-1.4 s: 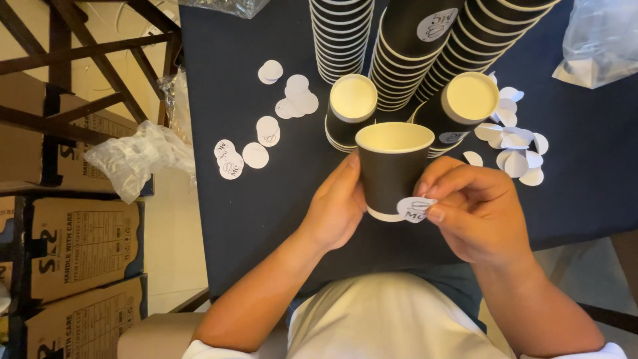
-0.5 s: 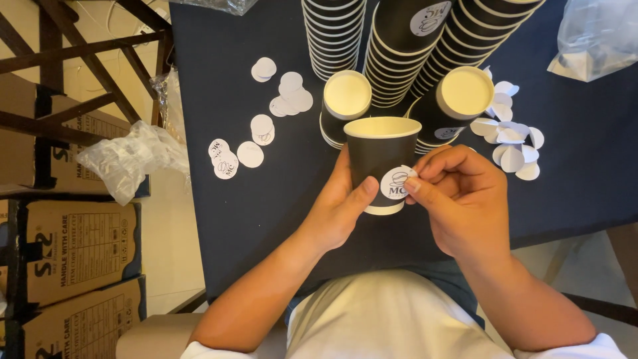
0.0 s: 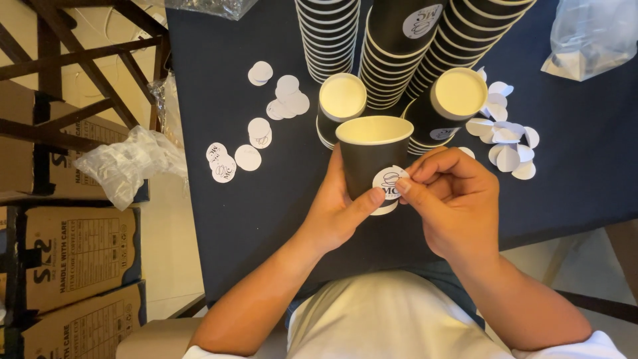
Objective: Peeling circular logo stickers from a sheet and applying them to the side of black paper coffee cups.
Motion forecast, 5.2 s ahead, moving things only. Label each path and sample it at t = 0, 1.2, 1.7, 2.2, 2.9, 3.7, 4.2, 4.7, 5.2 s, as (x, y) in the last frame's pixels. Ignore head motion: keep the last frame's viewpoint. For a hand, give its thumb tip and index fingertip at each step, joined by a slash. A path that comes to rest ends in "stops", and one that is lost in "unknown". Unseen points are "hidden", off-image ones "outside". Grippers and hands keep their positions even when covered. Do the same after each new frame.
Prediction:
black paper cup: (375, 164) (375, 170) (395, 186) (449, 171) (455, 104) stops
round white logo sticker: (390, 183) (380, 186) (400, 215) (459, 198) (449, 131) stops
black paper cup: (341, 107) (341, 107) (341, 107) (341, 107) (344, 110) (355, 140) (388, 161) (417, 173) (480, 155)
short stack of black paper cups: (328, 140) (328, 140) (328, 140) (328, 140) (344, 144) (341, 168) (354, 185) (356, 175) (367, 159)
round white logo sticker: hidden hidden hidden hidden hidden (319, 151) (331, 175) hidden hidden
left hand: (380, 190)/(371, 135) (370, 187)/(380, 147) (395, 216)/(389, 154) (415, 220)/(385, 153) (367, 151)/(319, 91) (322, 155)/(324, 129) (340, 173)/(357, 154) (374, 218)/(360, 119) (367, 195)/(358, 143)
right hand: (400, 183)/(419, 181) (480, 157)/(475, 156) (418, 211)/(410, 158) (497, 198)/(485, 122) (431, 104)/(471, 68) (341, 163)/(353, 104) (378, 178)/(403, 117) (440, 196)/(461, 139) (502, 185)/(545, 112)

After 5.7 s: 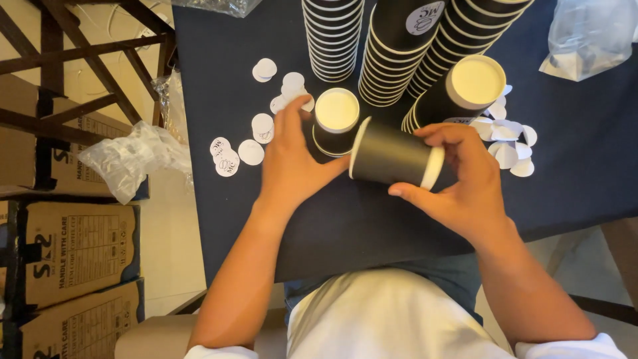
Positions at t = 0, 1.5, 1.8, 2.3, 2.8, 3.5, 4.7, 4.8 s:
left hand: (354, 156)/(308, 99) (369, 180)/(361, 167) (379, 180)/(380, 171) (381, 182)/(384, 178) (383, 186)/(385, 178) (380, 184)/(384, 179) (382, 185)/(385, 183) (382, 185)/(385, 185)
right hand: (391, 191)/(431, 145) (402, 169)/(409, 167) (397, 181)/(392, 173) (389, 181)/(392, 174) (390, 185)/(393, 179) stops

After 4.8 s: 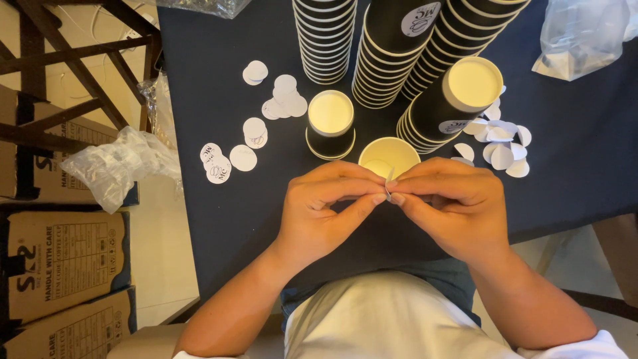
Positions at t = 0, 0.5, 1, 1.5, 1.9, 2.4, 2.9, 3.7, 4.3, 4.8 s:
left hand: (381, 193)/(383, 193) (382, 194)/(386, 194) (383, 194)/(386, 189) (386, 194)/(390, 191) (390, 197)/(395, 194) (389, 195)/(394, 193) (390, 196)/(394, 191) (398, 201)/(397, 198) (380, 195)/(379, 195) (389, 201)/(388, 200)
right hand: (392, 193)/(392, 186) (400, 191)/(398, 190) (398, 198)/(409, 183) (398, 195)/(407, 187) (399, 197)/(409, 187) (398, 199)/(408, 187) (400, 197)/(409, 185) (402, 199)/(414, 192) (402, 202)/(416, 188) (406, 195)/(433, 172)

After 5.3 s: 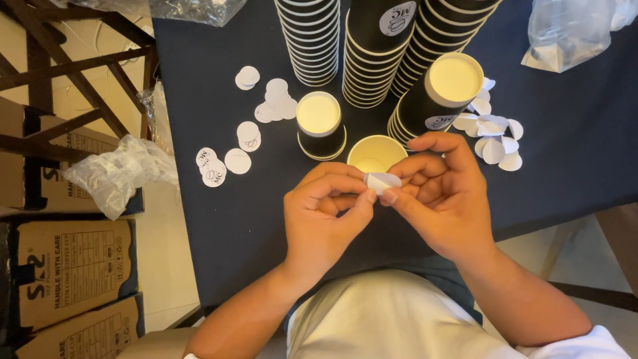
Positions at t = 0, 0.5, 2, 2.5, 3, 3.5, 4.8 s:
black paper cup: (378, 162) (378, 162) (378, 162) (378, 162) (378, 162) (369, 170) (366, 179)
round white logo sticker: (384, 182) (395, 186) (390, 186) (386, 187) (398, 199) (416, 171) (381, 192)
left hand: (375, 195)/(370, 194) (387, 201)/(377, 183) (388, 199)/(371, 180) (379, 194)/(346, 188) (386, 196)/(379, 176) (387, 199)/(351, 140) (357, 166)/(367, 154)
right hand: (387, 195)/(412, 150) (401, 199)/(432, 155) (399, 196)/(439, 162) (399, 192)/(437, 170) (404, 188)/(397, 163) (420, 162)/(413, 162) (391, 187)/(394, 181)

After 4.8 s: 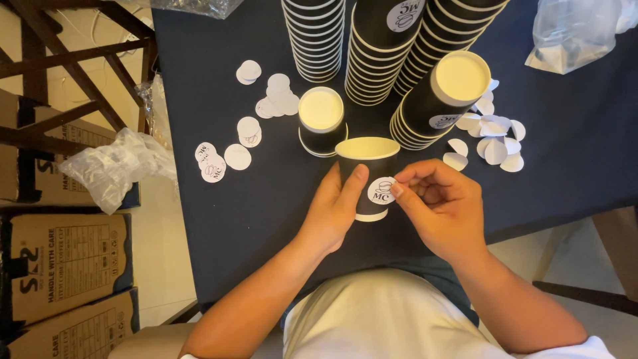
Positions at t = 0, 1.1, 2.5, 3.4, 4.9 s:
black paper cup: (368, 177) (367, 180) (414, 180) (440, 154) (456, 90)
round white logo sticker: (383, 190) (376, 190) (419, 190) (446, 185) (446, 121)
left hand: (359, 163)/(369, 151) (363, 167)/(369, 152) (426, 173)/(428, 149) (460, 183)/(456, 125) (285, 136)/(282, 145)
right hand: (393, 186)/(396, 179) (386, 185)/(386, 180) (509, 148)/(500, 141) (505, 175)/(470, 134) (430, 155)/(486, 121)

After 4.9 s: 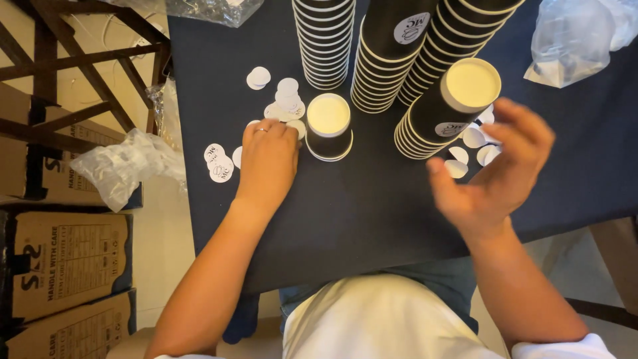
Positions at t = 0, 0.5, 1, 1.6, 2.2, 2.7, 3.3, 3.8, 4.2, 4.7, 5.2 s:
round white logo sticker: (295, 129) (352, 241) (372, 192) (382, 166) (385, 166) (381, 169) (380, 170) (378, 171) (379, 174) (383, 185) (382, 188)
left hand: (293, 140)/(290, 148) (367, 282)/(355, 241) (371, 194)/(368, 183) (382, 177)/(382, 157) (376, 180)/(381, 172) (374, 182)/(379, 176) (373, 183)/(379, 178) (374, 182)/(380, 179) (376, 184)/(380, 184) (380, 188)/(381, 192) (383, 192)/(380, 194)
right hand: (435, 160)/(488, 128) (369, 209)/(371, 191) (386, 193)/(382, 183) (391, 164)/(409, 151) (385, 174)/(400, 173) (386, 180)/(400, 175) (388, 183)/(396, 175) (389, 186)/(397, 178) (389, 187)/(399, 180) (391, 192)/(404, 182) (389, 196)/(403, 185)

